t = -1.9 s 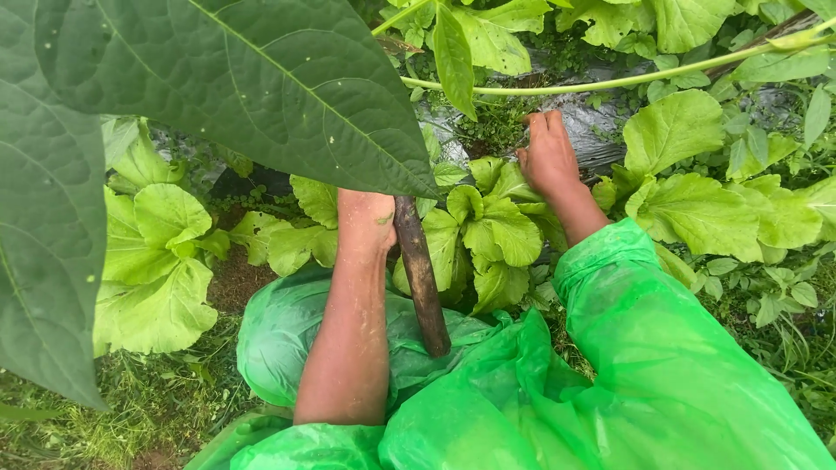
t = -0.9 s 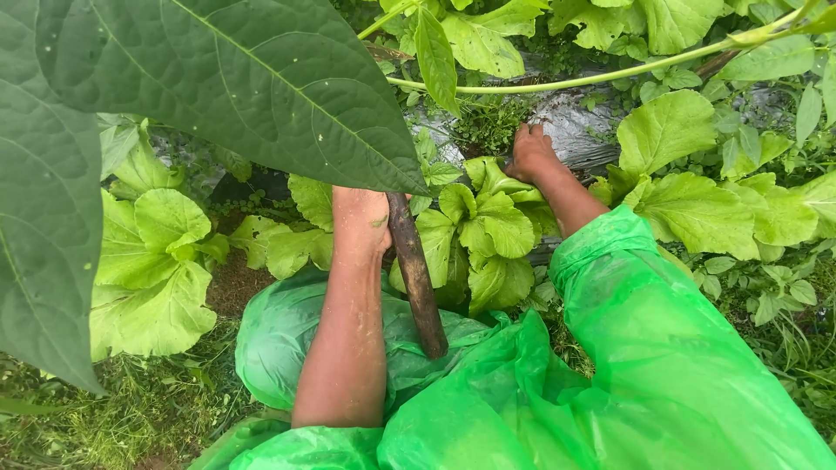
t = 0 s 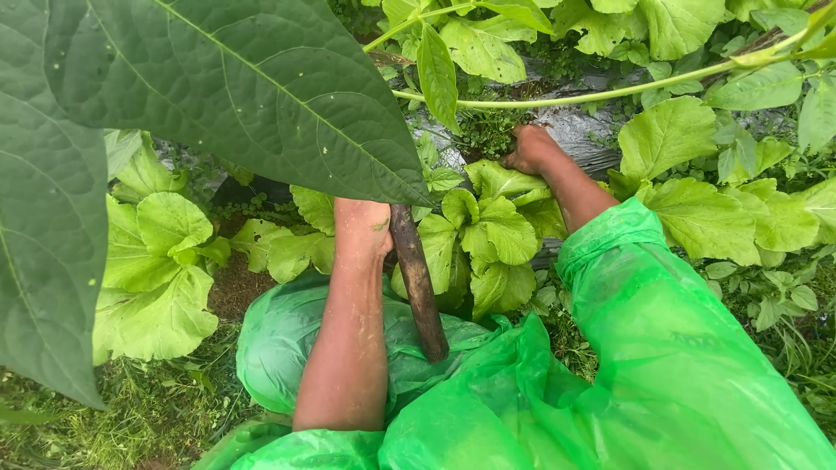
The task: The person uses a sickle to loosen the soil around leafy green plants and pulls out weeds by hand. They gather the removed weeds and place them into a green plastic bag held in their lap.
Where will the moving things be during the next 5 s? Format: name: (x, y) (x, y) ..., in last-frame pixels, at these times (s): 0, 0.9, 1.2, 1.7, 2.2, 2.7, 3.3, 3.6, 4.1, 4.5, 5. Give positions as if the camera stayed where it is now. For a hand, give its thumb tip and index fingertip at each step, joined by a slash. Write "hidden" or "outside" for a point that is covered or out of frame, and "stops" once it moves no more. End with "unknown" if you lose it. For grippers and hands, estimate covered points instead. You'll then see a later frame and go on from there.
clump of small-leaved weeds with roots: (487, 131) (487, 131) (487, 131) (487, 131) (487, 131) (487, 131) (487, 131) (471, 135) (472, 140) (466, 144) (456, 144)
right hand: (511, 160)/(511, 146) (504, 159)/(502, 147) (502, 161)/(519, 138) (501, 144)/(501, 137) (504, 130)/(506, 113) (502, 156)/(492, 110) (502, 147)/(482, 115) (496, 142)/(482, 140) (493, 156)/(488, 148) (477, 159)/(475, 130) (464, 157)/(469, 125)

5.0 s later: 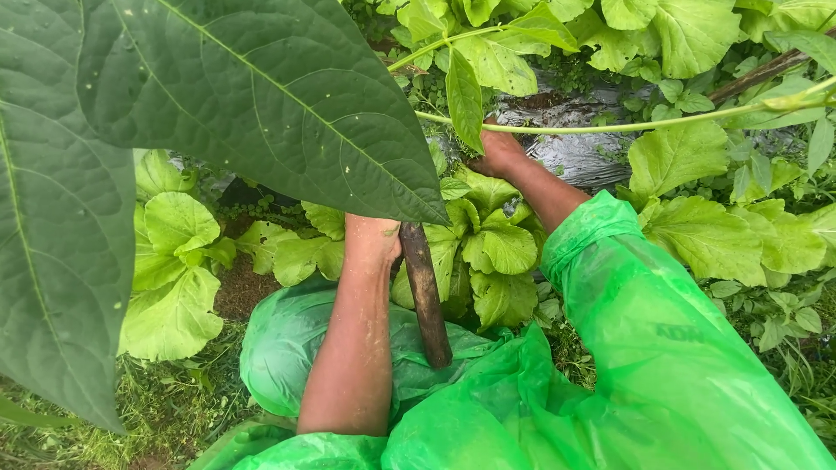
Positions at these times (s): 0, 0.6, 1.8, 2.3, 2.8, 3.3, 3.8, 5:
right hand: (473, 166)/(480, 134) (484, 160)/(481, 141) (481, 157)/(477, 143) (481, 154)/(469, 142) (492, 154)/(483, 140) (499, 155)/(491, 128) (466, 158)/(485, 126) (495, 163)/(489, 155)

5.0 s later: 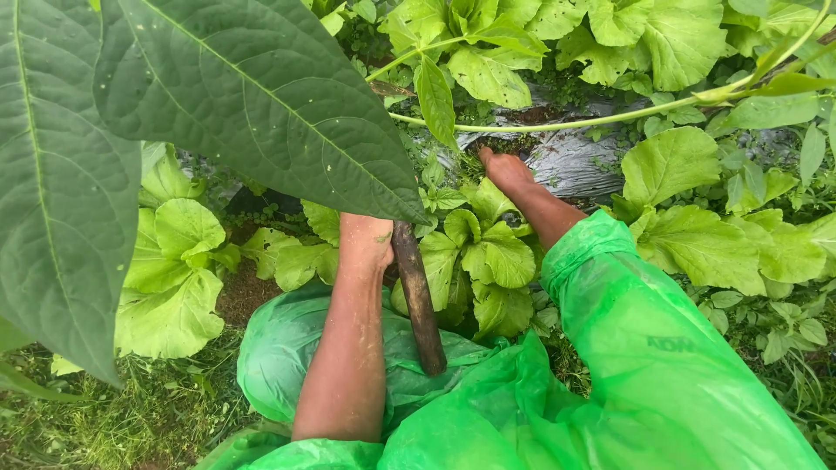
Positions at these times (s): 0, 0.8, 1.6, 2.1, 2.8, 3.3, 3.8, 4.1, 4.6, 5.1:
sickle with wooden handle: (402, 232) (404, 246) (404, 209) (400, 204) (405, 206) (414, 206) (399, 208) (389, 212) (389, 214) (384, 219)
clump of small-leaved weeds with roots: (473, 159) (478, 162) (518, 128) (548, 125) (683, 229) hidden hidden hidden hidden hidden
left hand: (381, 169)/(400, 181) (384, 167)/(403, 179) (392, 161)/(410, 175) (391, 160)/(410, 175) (401, 163)/(419, 183) (405, 169)/(425, 191) (393, 168)/(411, 189) (381, 168)/(400, 186) (382, 173)/(400, 189) (379, 179)/(394, 192)
right hand: (493, 172)/(488, 164) (489, 168)/(490, 172) (529, 146)/(532, 126) (550, 133)/(566, 138) (683, 227)/(713, 235) (606, 354)/(604, 354) (516, 135)/(511, 132) (501, 199)/(496, 203) (485, 171)/(487, 167) (477, 159)/(481, 164)

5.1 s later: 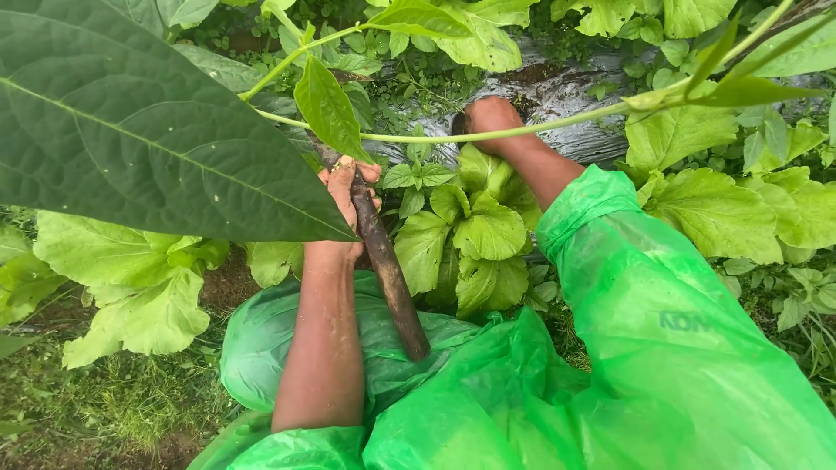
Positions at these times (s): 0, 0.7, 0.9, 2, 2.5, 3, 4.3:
sickle with wooden handle: (364, 209) (365, 209) (369, 207) (369, 205) (375, 203) (379, 238) (386, 233)
right hand: (470, 130)/(475, 135) (497, 151)/(495, 153) (517, 137)/(513, 135) (509, 115)/(503, 106) (486, 103)/(490, 91) (489, 111)/(491, 108) (484, 128)/(486, 117)

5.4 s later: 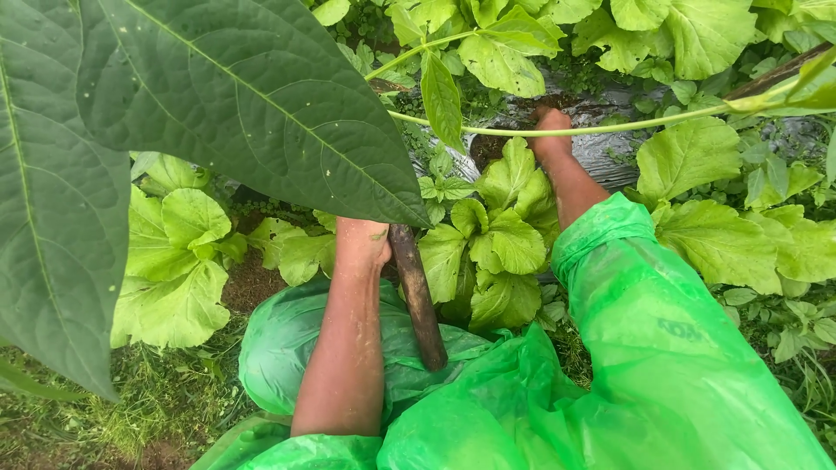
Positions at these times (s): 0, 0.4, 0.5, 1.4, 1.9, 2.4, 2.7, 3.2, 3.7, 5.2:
sickle with wooden handle: (400, 234) (400, 229) (399, 224) (396, 212) (392, 207) (412, 219) (404, 221) (391, 224) (410, 209) (480, 246)
thin weed sprigs: hidden (555, 104) (566, 108) (546, 131) (592, 130) (593, 339) hidden hidden hidden hidden
broad-leaved weed plant: (441, 189) (441, 189) (441, 189) (441, 189) (441, 189) (441, 189) (441, 189) (441, 189) (441, 189) (406, 197)
left hand: (381, 167)/(387, 172) (389, 162)/(393, 165) (391, 163)/(396, 167) (388, 166)/(407, 184) (387, 163)/(405, 182) (404, 164)/(422, 186) (399, 171)/(418, 194) (378, 170)/(400, 189) (380, 173)/(396, 181) (423, 235)/(416, 218)
right hand: (535, 136)/(529, 122) (565, 123)/(560, 111) (583, 125)/(581, 110) (542, 147)/(543, 140) (594, 142)/(598, 124) (615, 376)/(604, 356) (628, 349)/(630, 345) (536, 264)/(526, 257) (415, 248)/(410, 203) (477, 262)/(491, 248)

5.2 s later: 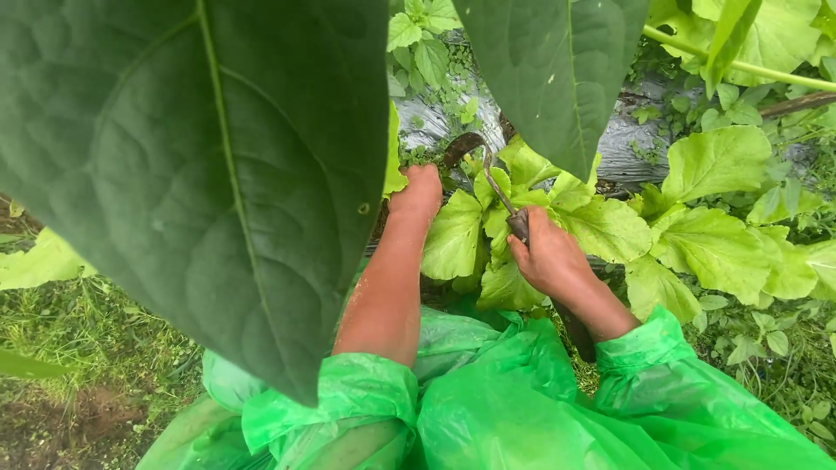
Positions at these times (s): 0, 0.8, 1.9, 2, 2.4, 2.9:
sickle with wooden handle: (517, 222) (513, 215) (527, 211) (529, 214) (533, 206) (527, 205)
broad-leaved weed plant: (421, 157) (424, 160) (422, 156) (415, 140) (425, 159) hidden
left hand: (432, 201)/(426, 182) (428, 193)/(429, 189) (426, 191)/(431, 191) (434, 177)/(439, 181) (373, 181)/(374, 193) (195, 361)/(185, 372)
right hand: (512, 239)/(526, 226) (507, 233)/(519, 219) (519, 224)/(528, 205) (520, 227)/(530, 208) (521, 221)/(533, 198) (512, 219)/(524, 199)

